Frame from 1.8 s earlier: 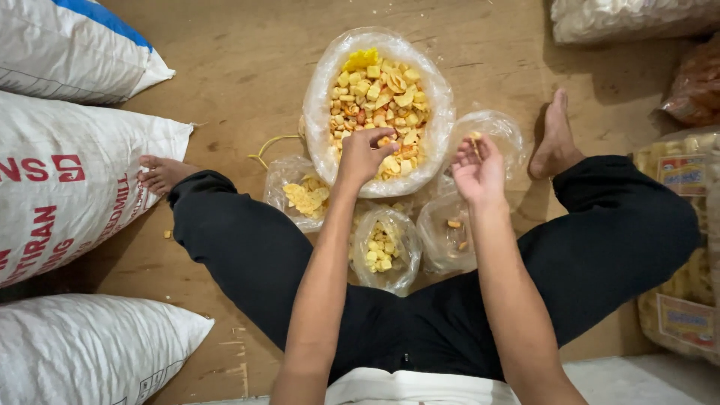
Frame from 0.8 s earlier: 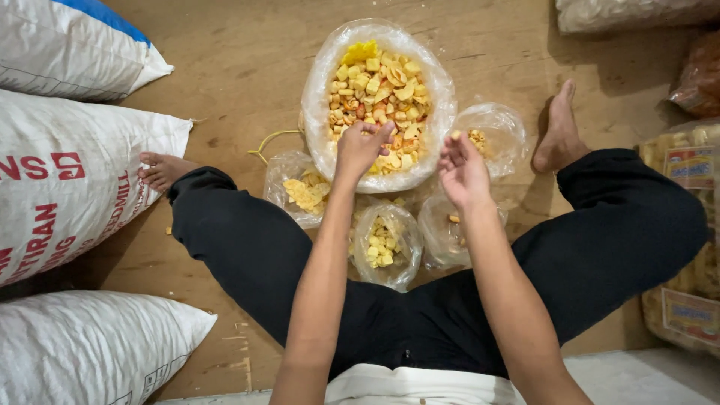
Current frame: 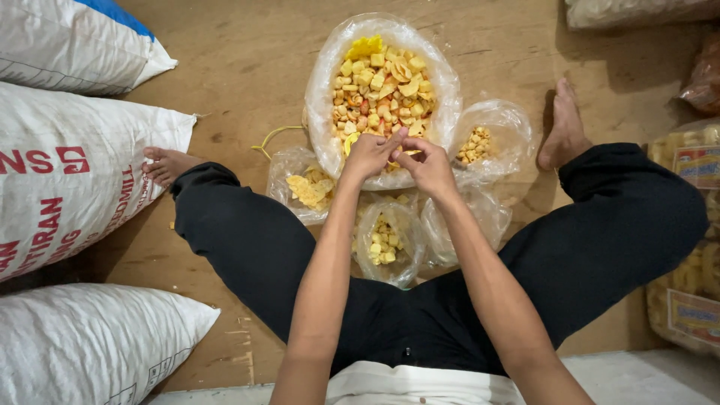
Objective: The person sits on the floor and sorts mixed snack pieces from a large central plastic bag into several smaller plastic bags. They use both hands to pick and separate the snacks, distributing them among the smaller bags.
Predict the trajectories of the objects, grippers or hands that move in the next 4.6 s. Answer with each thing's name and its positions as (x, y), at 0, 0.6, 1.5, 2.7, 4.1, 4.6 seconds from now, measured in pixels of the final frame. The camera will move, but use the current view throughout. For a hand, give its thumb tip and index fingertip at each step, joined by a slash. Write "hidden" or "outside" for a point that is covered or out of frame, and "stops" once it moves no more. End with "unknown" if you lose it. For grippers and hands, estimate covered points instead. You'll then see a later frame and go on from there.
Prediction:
pale yellow square snack: hidden hidden hidden (346, 174) (388, 209) hidden
left hand: (406, 134)/(396, 160) (377, 106)/(376, 128) (379, 88)/(389, 68) (344, 187)/(348, 168) (396, 226)/(407, 187) (393, 210)/(396, 165)
right hand: (393, 153)/(398, 140) (480, 120)/(486, 117) (393, 137)/(392, 122) (409, 173)/(409, 157) (399, 225)/(393, 202) (390, 210)/(386, 194)

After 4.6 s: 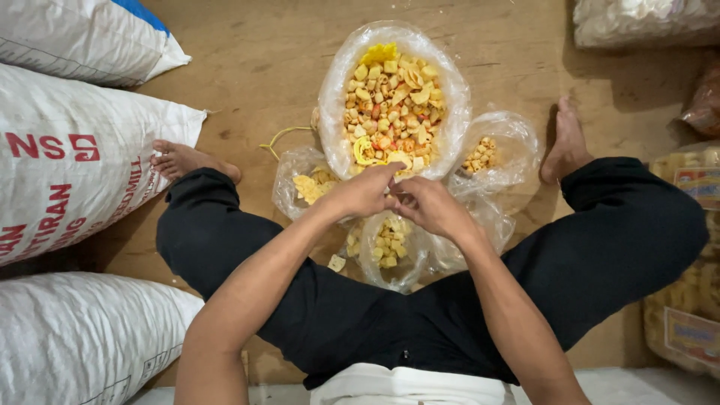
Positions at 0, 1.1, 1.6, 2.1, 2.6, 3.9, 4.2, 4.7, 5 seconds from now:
left hand: (399, 211)/(404, 168) (364, 183)/(369, 163) (364, 164)/(370, 152) (385, 160)/(386, 155) (380, 162)/(383, 153) (385, 147)/(384, 134) (389, 142)/(388, 134) (390, 144)/(393, 132) (387, 148)/(390, 143)
right hand: (396, 212)/(392, 195) (400, 133)/(387, 114) (397, 133)/(393, 120) (383, 149)/(383, 143) (399, 137)/(395, 120) (392, 132)/(386, 126) (389, 133)/(382, 132) (392, 132)/(386, 131) (389, 137)/(385, 137)

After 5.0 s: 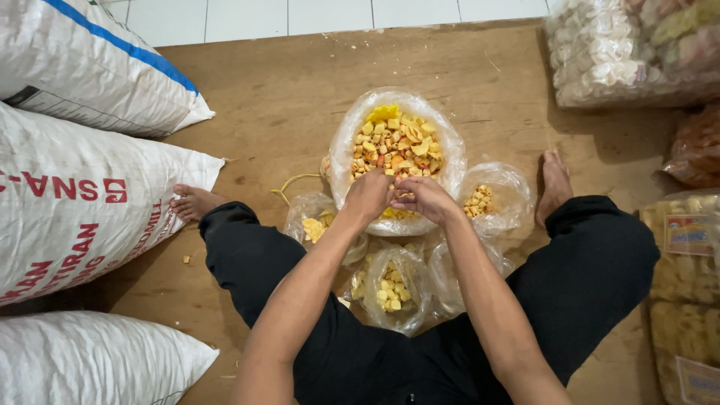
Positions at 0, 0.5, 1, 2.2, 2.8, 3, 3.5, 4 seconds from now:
small tan snack piece: hidden hidden hidden (399, 179) (442, 188) (474, 199) hidden hidden
left hand: (392, 193)/(395, 189) (387, 189)/(383, 185) (370, 182)/(371, 177) (408, 189)/(408, 183) (415, 185)/(410, 176) (413, 172)/(404, 174) (417, 173)/(409, 179) (404, 155)/(401, 166)
right hand: (394, 183)/(390, 184) (396, 184)/(395, 181) (399, 172)/(398, 174) (431, 198)/(425, 161) (439, 207)/(436, 183) (472, 211)/(473, 195) (407, 196)/(408, 163) (428, 196)/(428, 177)

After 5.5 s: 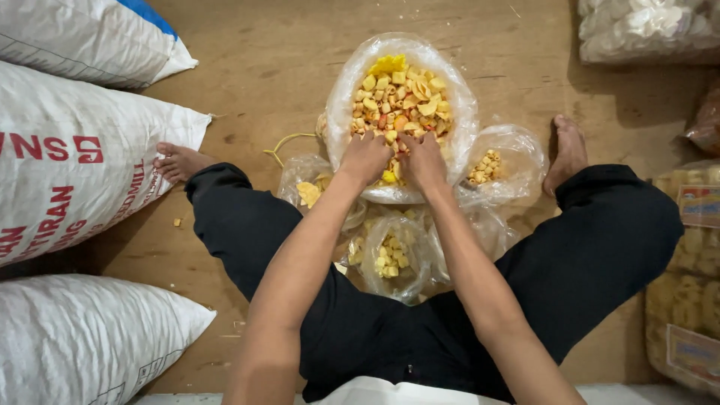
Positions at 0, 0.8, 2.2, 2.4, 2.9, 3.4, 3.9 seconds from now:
left hand: (380, 162)/(383, 157) (393, 153)/(394, 152) (414, 171)/(419, 168) (414, 176)/(415, 169) (415, 178)/(414, 168) (423, 180)/(416, 170) (435, 162)/(433, 155)
right hand: (399, 160)/(397, 140) (476, 200)/(475, 195) (463, 198)/(465, 190) (452, 193)/(454, 183) (433, 175)/(432, 164) (431, 173)/(430, 164) (435, 161)/(444, 138)

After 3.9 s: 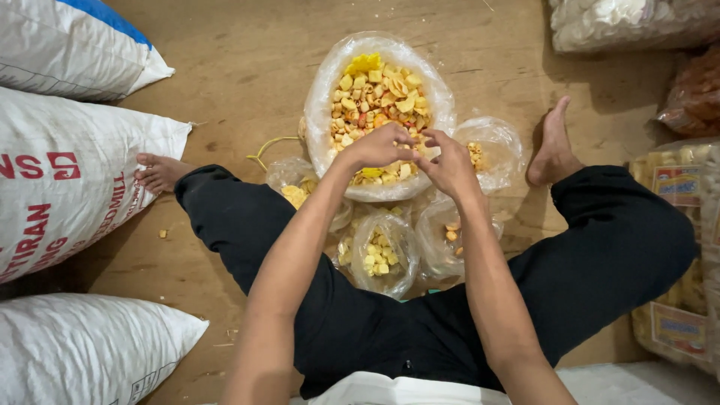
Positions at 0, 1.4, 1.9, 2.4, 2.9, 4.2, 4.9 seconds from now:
orange snack piece: hidden hidden hidden (390, 132) (420, 143) (440, 230) hidden
left hand: (414, 159)/(413, 151) (379, 128)/(376, 116) (380, 131)/(380, 123) (396, 135)/(386, 126) (399, 140)/(395, 133) (393, 126)/(393, 123) (383, 247)/(374, 235)
right hand: (414, 158)/(422, 134) (411, 186)/(408, 173) (403, 171)/(400, 156) (392, 150)/(399, 128) (414, 152)/(418, 140) (442, 221)/(423, 202) (474, 217)/(472, 217)

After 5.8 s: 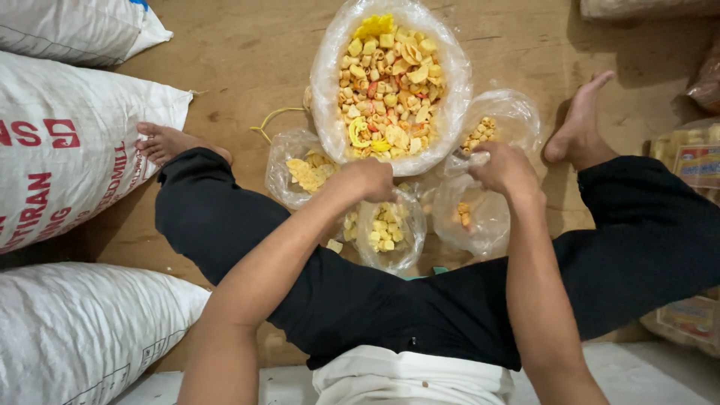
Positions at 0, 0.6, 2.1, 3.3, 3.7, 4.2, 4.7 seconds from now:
left hand: (398, 204)/(383, 192) (347, 147)/(327, 139) (427, 128)/(425, 110) (428, 136)/(415, 120) (381, 95)/(369, 90) (371, 129)/(377, 121) (376, 124)/(383, 116)
right hand: (472, 171)/(475, 153) (405, 118)/(409, 105) (436, 126)/(431, 107) (437, 144)/(433, 128) (506, 142)/(504, 129) (442, 136)/(440, 125) (427, 135)/(427, 125)

